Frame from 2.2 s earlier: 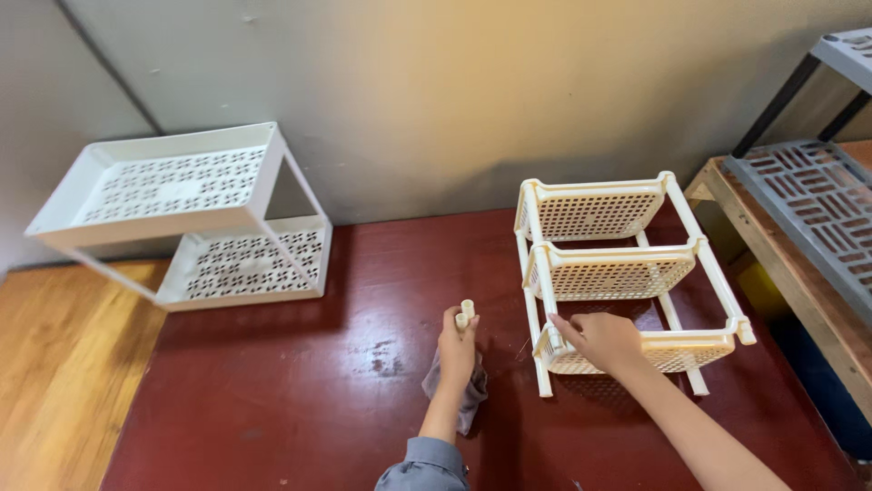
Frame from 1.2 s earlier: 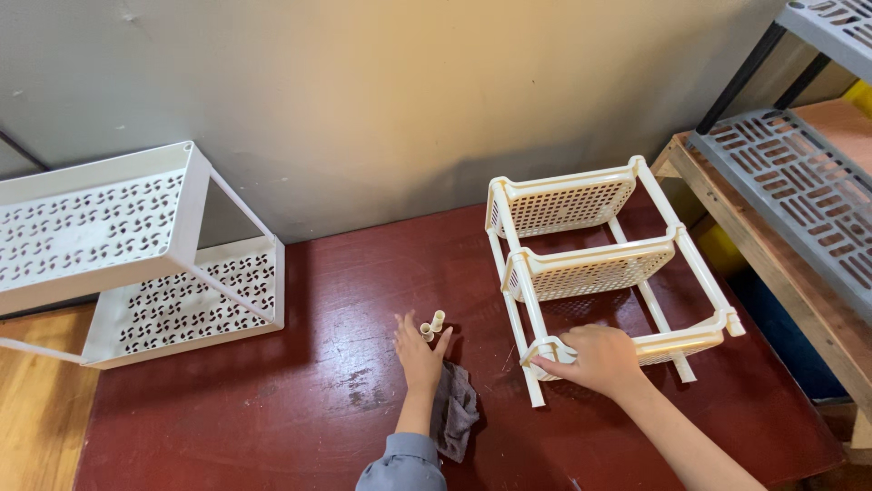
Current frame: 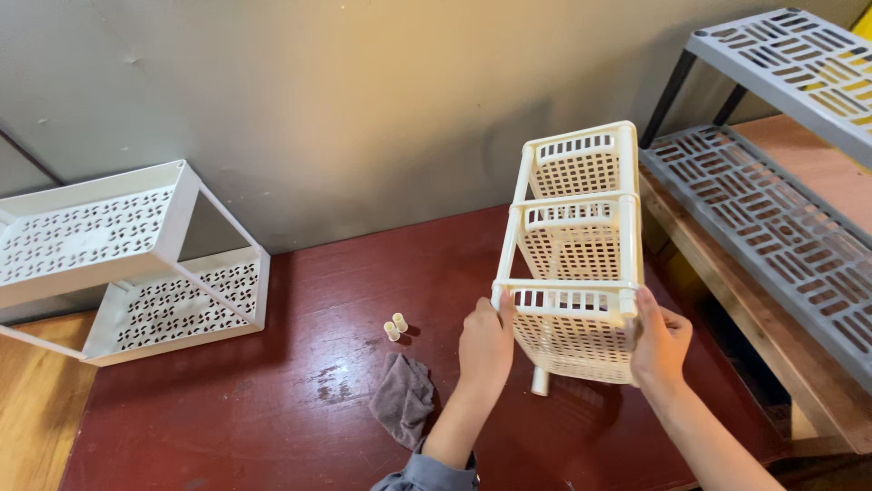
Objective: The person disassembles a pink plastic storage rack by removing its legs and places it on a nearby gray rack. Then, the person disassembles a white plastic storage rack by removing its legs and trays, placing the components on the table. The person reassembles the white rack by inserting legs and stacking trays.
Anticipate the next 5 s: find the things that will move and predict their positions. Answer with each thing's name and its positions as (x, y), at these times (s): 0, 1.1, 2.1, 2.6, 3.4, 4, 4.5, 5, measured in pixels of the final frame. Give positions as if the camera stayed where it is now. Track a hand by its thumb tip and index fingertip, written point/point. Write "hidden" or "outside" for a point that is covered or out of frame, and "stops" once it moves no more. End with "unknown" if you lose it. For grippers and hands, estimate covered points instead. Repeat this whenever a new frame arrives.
white tiered plastic rack: (575, 262) (600, 277) (600, 280) (598, 276) (587, 275) (574, 262) (569, 264) (582, 267)
white perforated tray: (582, 164) (632, 188) (626, 189) (623, 184) (614, 184) (585, 177) (578, 178) (592, 178)
short white plastic leg: hidden hidden hidden hidden (448, 326) (382, 330) stops
short white plastic leg: hidden hidden hidden hidden (500, 378) (477, 365) (471, 363) (479, 368)
left hand: (508, 295)/(497, 321) (524, 295)/(503, 312) (519, 299)/(504, 326) (516, 300)/(502, 323) (460, 325)/(452, 332) (383, 328)/(371, 322) (381, 342)/(375, 310) (419, 336)/(415, 313)
right hand: (645, 294)/(632, 321) (582, 306)/(595, 304) (579, 307)/(597, 303) (580, 307)/(604, 315) (583, 305)/(596, 306) (497, 272)/(512, 262) (509, 274)/(515, 268) (508, 283)/(516, 280)

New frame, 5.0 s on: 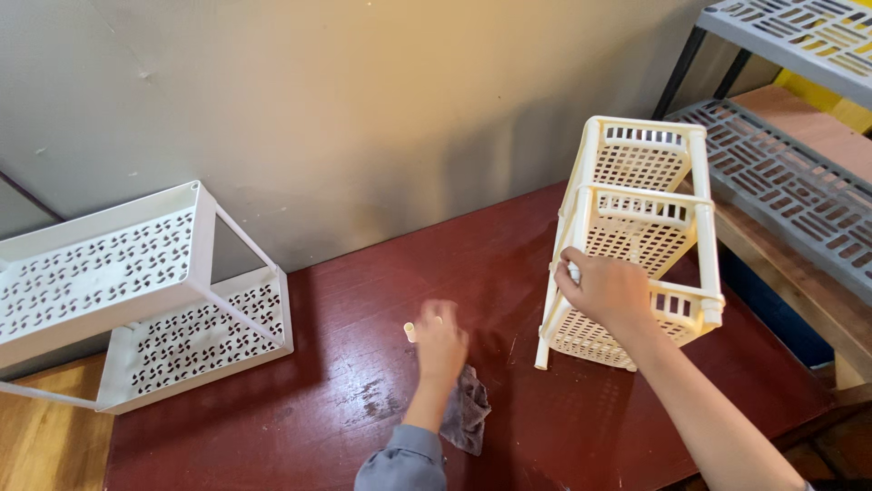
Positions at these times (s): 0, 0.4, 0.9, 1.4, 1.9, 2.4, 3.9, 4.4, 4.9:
white tiered plastic rack: (636, 243) (648, 242) (645, 249) (622, 271) (637, 284) stops
white perforated tray: (640, 154) (650, 152) (628, 162) (603, 194) (619, 215) (622, 216) (616, 215) stops
short white plastic leg: (542, 355) (565, 365) hidden hidden hidden hidden (512, 388) (470, 358) (419, 357)
left hand: (457, 332)/(451, 310) (544, 364)/(522, 337) (554, 357)/(528, 336) (525, 349)/(515, 350) (575, 355)/(568, 352) (559, 353)/(548, 356) (529, 387)/(511, 389) (484, 354)/(473, 359) (431, 357)/(417, 348)
right hand: (562, 266)/(567, 263) (582, 278)/(584, 273) (673, 279)/(661, 272) (734, 283)/(716, 280) (751, 311)/(732, 307) (760, 315)/(738, 314) (762, 313)/(738, 310) (755, 313)/(742, 307) (689, 292)/(684, 275)

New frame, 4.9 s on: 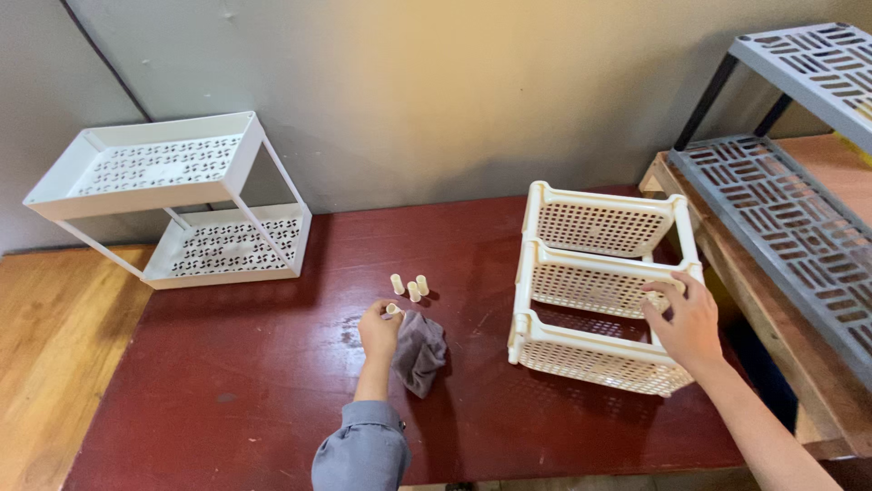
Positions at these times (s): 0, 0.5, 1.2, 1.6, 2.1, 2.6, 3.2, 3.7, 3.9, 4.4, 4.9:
white tiered plastic rack: (605, 289) (602, 289) (602, 289) (602, 289) (605, 297) (611, 311) (610, 308) (607, 331) (597, 334) (597, 329) (601, 326)
white perforated tray: (602, 221) (600, 224) (600, 224) (600, 224) (600, 232) (597, 241) (597, 240) (585, 256) (577, 262) stops
left hand: (402, 313)/(393, 303) (396, 310)/(391, 297) (397, 308)/(371, 272) (504, 306)/(499, 299) (534, 320)/(521, 296) (551, 316)/(539, 288) (538, 320)/(538, 292) (549, 350)/(533, 328) (533, 259)/(514, 238) (509, 234)/(501, 256) (511, 230)/(515, 245)
right hand: (645, 305)/(646, 289) (572, 309)/(583, 272) (573, 311)/(585, 274) (581, 303)/(595, 272) (690, 310)/(707, 298) (682, 312)/(674, 309) (686, 313)/(668, 315) (685, 273)/(689, 278) (661, 251)/(676, 244) (648, 225)/(648, 251) (650, 223)/(646, 241)

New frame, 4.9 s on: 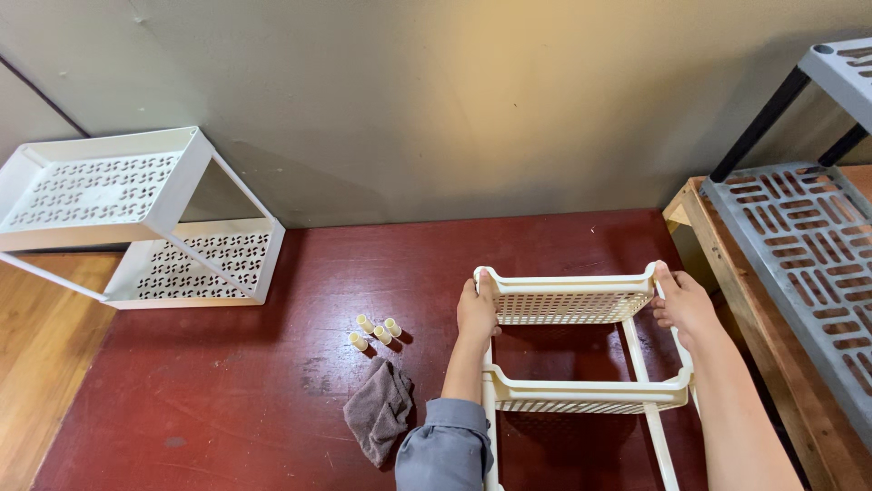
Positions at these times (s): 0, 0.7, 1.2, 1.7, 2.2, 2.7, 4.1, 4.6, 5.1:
white tiered plastic rack: (586, 390) (580, 384) (580, 386) (579, 384) (593, 383) (600, 401) (600, 369) (589, 408) (560, 407)
white perforated tray: (568, 299) (568, 292) (563, 291) (564, 291) (572, 293) (584, 293) (655, 271) (647, 326) (621, 313)
long white plastic tube: hidden hidden hidden hidden hidden hidden (476, 261) (472, 285) hidden
left hand: (484, 271)/(491, 285) (484, 265)/(480, 275) (482, 263)/(477, 275) (477, 269)/(481, 284) (479, 277)/(482, 294) (490, 290)/(486, 301) (485, 281)/(447, 249) (477, 285)/(478, 298) (482, 284)/(493, 273)
right hand: (658, 265)/(653, 284) (653, 264)/(652, 275) (646, 258)/(653, 274) (663, 246)/(683, 255) (523, 298)/(538, 274) (526, 289)/(558, 275) (640, 354)/(640, 346) (651, 415)/(642, 407) (562, 390)/(558, 369)

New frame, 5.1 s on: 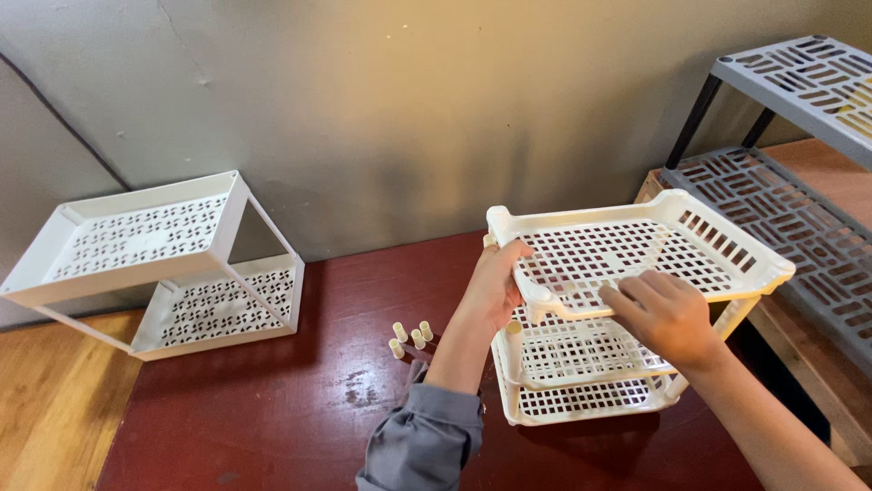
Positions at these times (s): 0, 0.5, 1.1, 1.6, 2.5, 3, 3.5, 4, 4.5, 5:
white tiered plastic rack: (599, 338) (561, 340) (587, 356) (574, 359) (594, 379) (611, 351) (607, 346) stops
white perforated tray: (629, 259) (576, 277) (596, 293) (581, 307) (599, 283) (448, 211) (428, 257) (441, 265) (453, 276) (450, 274)
left hand: (526, 246)/(528, 243) (469, 247)/(488, 246) (475, 260)/(491, 262) (460, 266)/(463, 268) (470, 267)/(483, 264) (384, 273)/(393, 257) (378, 268)/(361, 263) (397, 262)/(393, 254) (404, 281)/(400, 274) (435, 265)/(428, 254)
right hand: (604, 310)/(601, 289) (706, 278)/(704, 234) (672, 258)/(656, 239) (704, 249)/(680, 236) (699, 253)/(681, 250) (704, 238)/(700, 235) (772, 243)/(762, 234) (622, 324)/(629, 301) (556, 356)/(559, 317) (556, 357)/(561, 320)

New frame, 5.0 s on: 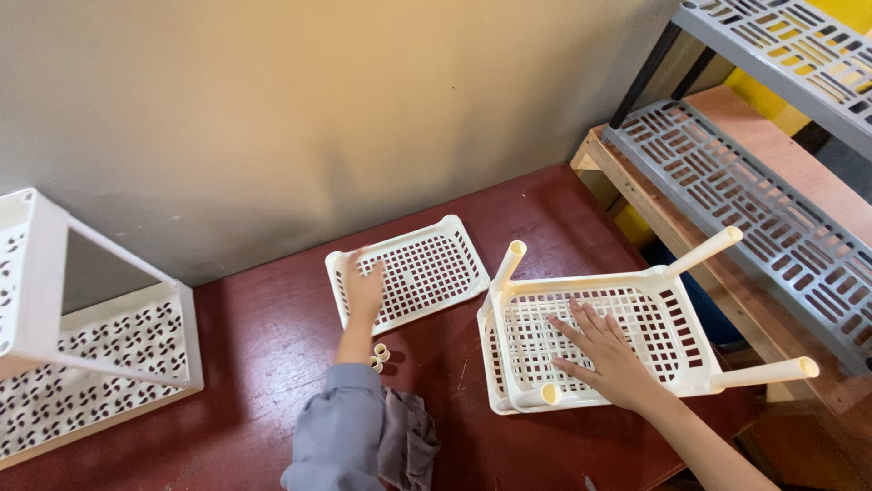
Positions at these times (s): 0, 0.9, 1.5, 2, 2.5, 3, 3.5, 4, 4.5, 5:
long white plastic tube: (508, 266) (500, 268) (502, 269) (503, 268) (497, 268) (497, 277) (489, 273) (483, 272) (474, 270) (498, 289)
left hand: (383, 266)/(369, 250) (519, 251)/(516, 272) (515, 247)/(519, 264) (519, 253)/(518, 271) (524, 260)/(513, 273) (506, 249)/(512, 270) (505, 245)/(506, 271) (512, 254)/(502, 268) (484, 244)/(489, 264) (510, 256)/(503, 287)

